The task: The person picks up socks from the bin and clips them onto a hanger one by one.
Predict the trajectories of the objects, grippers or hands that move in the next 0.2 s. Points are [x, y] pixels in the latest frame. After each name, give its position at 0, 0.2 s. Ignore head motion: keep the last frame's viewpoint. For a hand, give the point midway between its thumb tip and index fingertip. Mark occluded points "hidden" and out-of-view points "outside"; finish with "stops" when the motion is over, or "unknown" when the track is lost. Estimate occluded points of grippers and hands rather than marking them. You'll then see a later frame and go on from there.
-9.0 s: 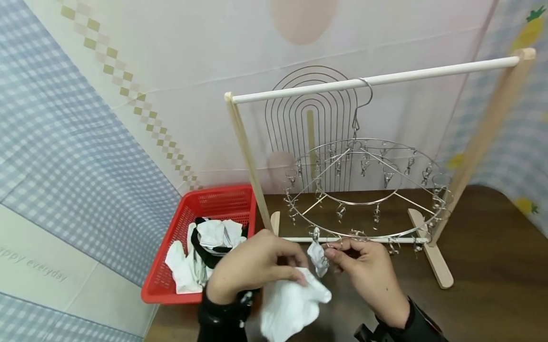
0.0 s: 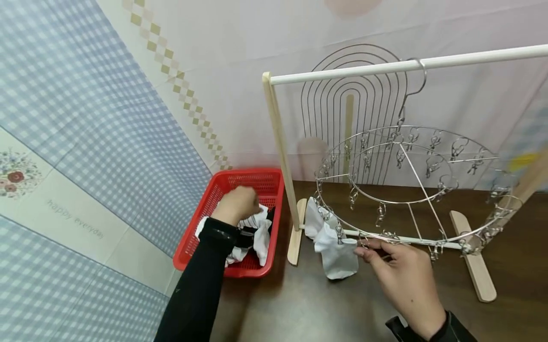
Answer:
left hand: [262, 214] [266, 226]

